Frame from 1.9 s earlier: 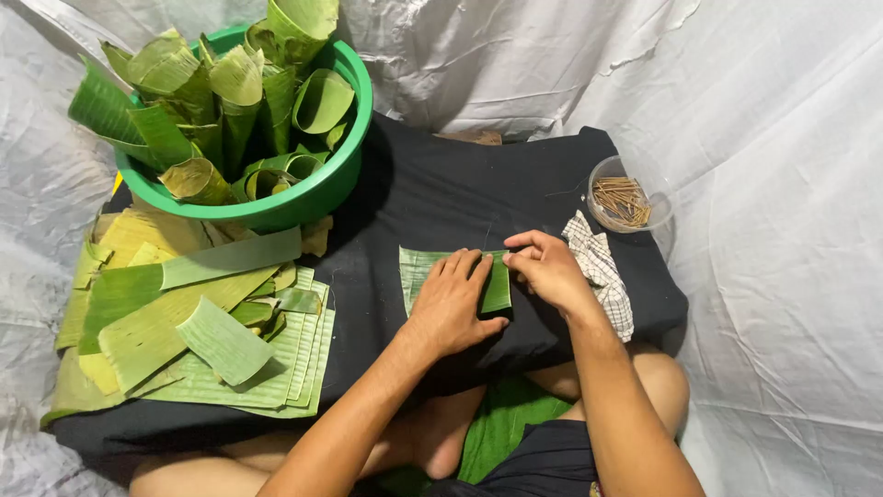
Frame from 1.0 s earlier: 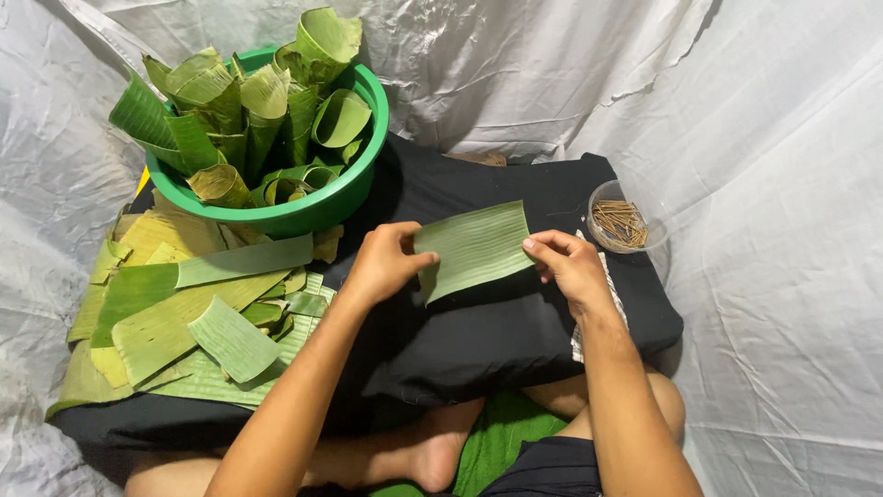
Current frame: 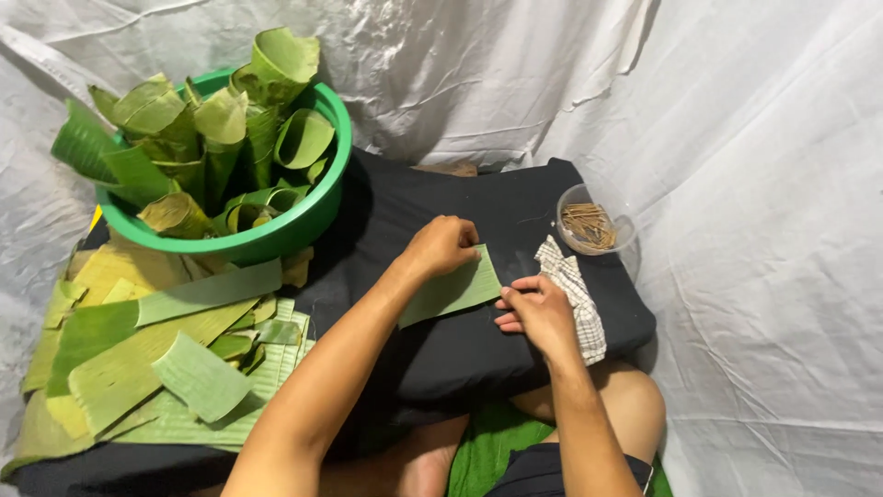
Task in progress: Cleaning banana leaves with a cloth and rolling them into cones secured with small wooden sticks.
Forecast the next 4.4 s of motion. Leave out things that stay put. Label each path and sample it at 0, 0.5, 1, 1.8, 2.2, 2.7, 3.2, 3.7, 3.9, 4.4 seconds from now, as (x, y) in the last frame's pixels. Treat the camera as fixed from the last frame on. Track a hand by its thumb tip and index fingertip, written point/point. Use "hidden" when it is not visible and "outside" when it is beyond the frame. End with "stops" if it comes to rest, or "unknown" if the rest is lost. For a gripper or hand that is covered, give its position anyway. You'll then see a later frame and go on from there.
rectangular banana leaf piece: (453, 287) (447, 291) (444, 320) (448, 323) (451, 309) (457, 304) (451, 307) (448, 309) (448, 334) (442, 333)
left hand: (476, 256)/(474, 245) (461, 241)/(461, 233) (399, 300)/(398, 281) (428, 278)/(427, 273) (401, 300)/(400, 291) (409, 302)/(409, 298) (427, 318)/(419, 303) (414, 309)/(405, 280) (421, 316)/(426, 292) (416, 310)/(433, 284)
right hand: (502, 290)/(512, 288) (496, 270)/(507, 260) (464, 292)/(468, 282) (496, 320)/(493, 316) (487, 282)/(489, 266) (476, 289)/(475, 260) (461, 281)/(454, 277) (462, 288)/(457, 279) (456, 291)/(452, 275) (466, 288)/(464, 271)

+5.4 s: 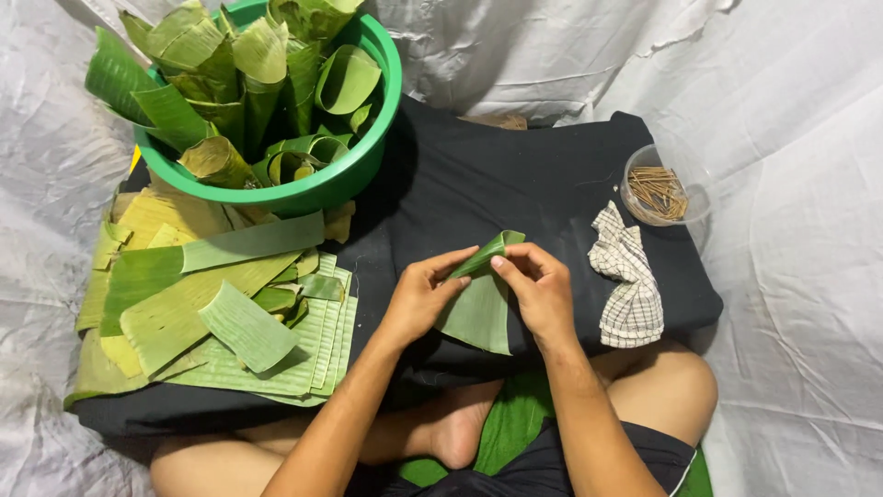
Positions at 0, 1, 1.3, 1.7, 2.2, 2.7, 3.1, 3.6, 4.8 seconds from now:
rectangular banana leaf piece: (480, 294) (474, 276) (473, 273) (489, 276) (490, 275) (496, 272) (508, 258) (511, 250) (501, 284)
left hand: (471, 281)/(478, 246) (446, 251)/(463, 241) (443, 252)/(455, 237) (463, 262)/(475, 244) (465, 263)/(472, 251) (472, 276)/(473, 254) (476, 276)/(475, 259) (493, 290)/(484, 289) (501, 292)/(501, 276)
right hand: (491, 258)/(495, 251) (503, 261)/(494, 269) (529, 254)/(539, 235) (518, 248)/(508, 235) (509, 280)/(506, 249) (506, 278)/(508, 246) (504, 279)/(517, 215) (500, 282)/(508, 256) (534, 276)/(528, 279)

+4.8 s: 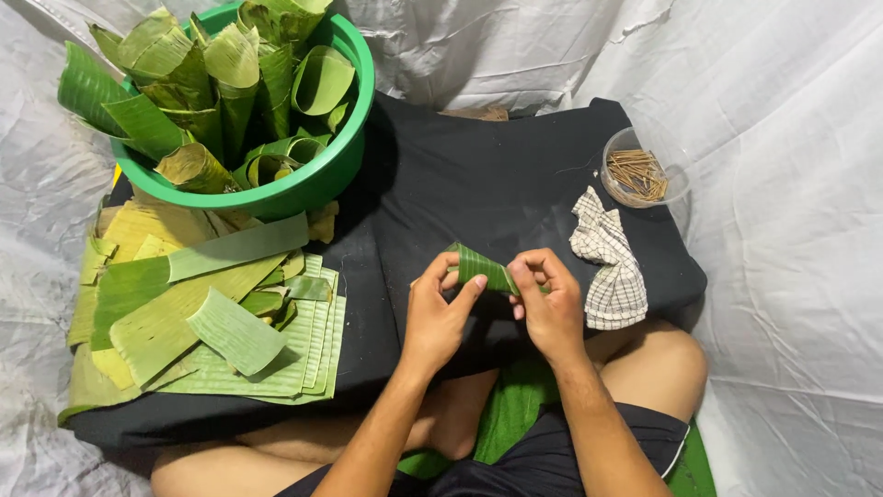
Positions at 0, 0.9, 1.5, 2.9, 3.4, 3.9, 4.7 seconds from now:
rectangular banana leaf piece: (483, 271) (492, 264) (596, 208) (596, 194) (593, 187) stops
small wooden stick: hidden hidden hidden hidden (659, 166) (626, 188) (616, 202)
left hand: (484, 278)/(482, 263) (512, 271)/(486, 256) (615, 223)/(593, 196) (614, 205)/(590, 179) (613, 199)/(587, 173) (609, 195)/(581, 174) (605, 198)/(580, 175)
right hand: (516, 261)/(510, 265) (510, 283)/(515, 262) (625, 236)/(630, 220) (654, 175)/(656, 164) (665, 178)/(661, 166) (634, 198)/(631, 189) (624, 208)/(622, 202)

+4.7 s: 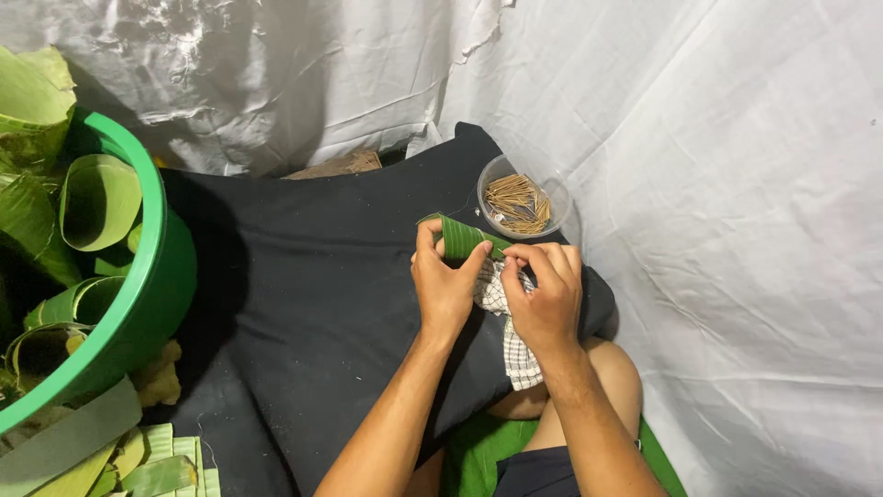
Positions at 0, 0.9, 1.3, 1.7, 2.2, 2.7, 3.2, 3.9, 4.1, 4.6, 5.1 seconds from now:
rectangular banana leaf piece: (469, 240) (471, 240) (470, 240) (469, 243) (469, 242) (471, 242) (473, 241) (457, 247) (424, 246) (293, 340) (296, 352)
left hand: (490, 247)/(458, 227) (491, 249)/(459, 229) (489, 247)/(458, 231) (489, 245)/(463, 239) (491, 247)/(464, 239) (490, 247)/(465, 238) (482, 240)/(464, 223) (469, 258)/(441, 219) (431, 279)/(359, 238) (329, 380)/(298, 342) (330, 394)/(299, 359)
right hand: (511, 256)/(506, 254) (507, 256)/(505, 254) (506, 259)/(509, 256) (505, 259)/(513, 260) (511, 257)/(519, 270) (510, 255)/(523, 272) (517, 252)/(511, 244) (487, 277)/(486, 260) (461, 290)/(461, 273) (344, 386)/(338, 375) (332, 388)/(331, 381)

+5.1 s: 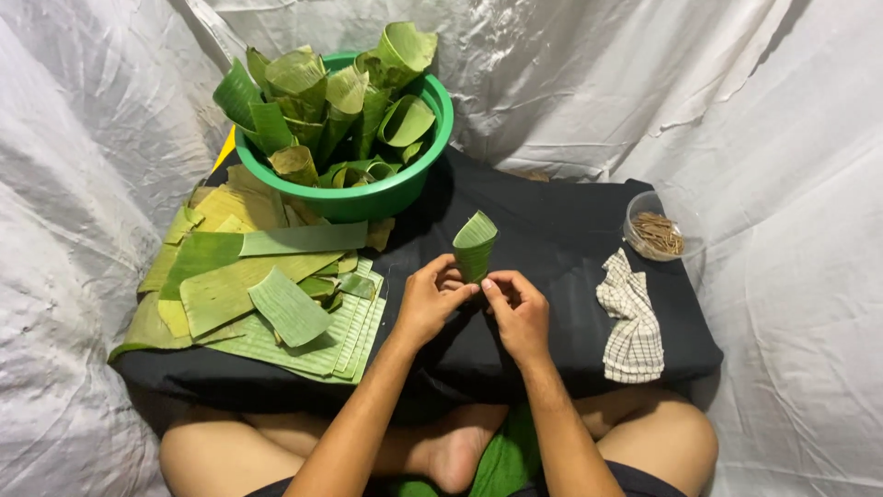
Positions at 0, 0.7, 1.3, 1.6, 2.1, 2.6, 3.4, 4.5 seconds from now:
rectangular banana leaf piece: (475, 250) (477, 252) (479, 252) (485, 253) (485, 253) (492, 256) (483, 254) (490, 257)
left hand: (478, 290)/(470, 259) (478, 285)/(466, 263) (479, 291)/(464, 273) (480, 296)/(470, 277) (485, 296)/(477, 276) (481, 290)/(480, 280) (479, 287)/(475, 270) (483, 296)/(474, 269)

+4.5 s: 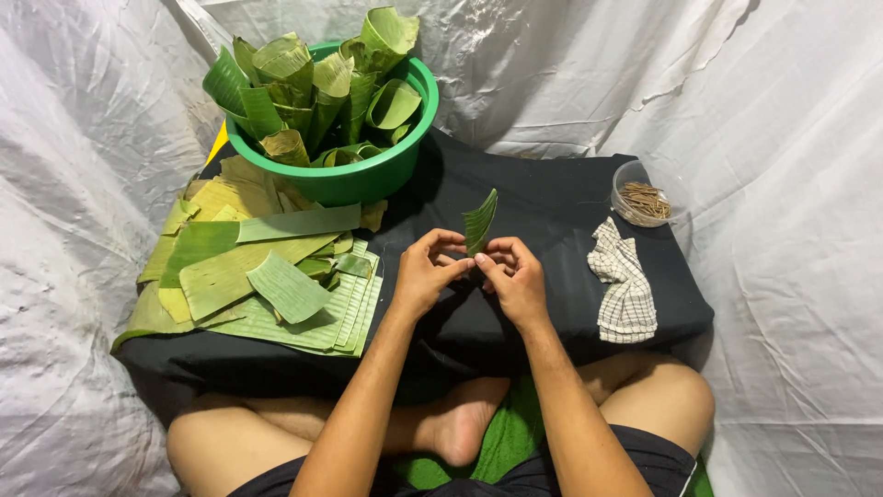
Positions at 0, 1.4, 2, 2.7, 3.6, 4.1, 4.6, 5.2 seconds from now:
rectangular banana leaf piece: (479, 228) (474, 228) (474, 227) (478, 248) (476, 246) (470, 221) (475, 220) (488, 253)
left hand: (474, 266)/(464, 241) (472, 260)/(465, 247) (474, 263)/(465, 247) (472, 262)/(469, 244) (471, 262)/(468, 247) (472, 260)/(466, 246) (469, 258)/(464, 245) (455, 249)/(462, 241)
right hand: (478, 256)/(487, 248) (484, 255)/(481, 249) (481, 256)/(480, 247) (479, 257)/(476, 250) (477, 259)/(475, 251) (479, 258)/(480, 249) (478, 256)/(479, 251) (514, 240)/(513, 228)

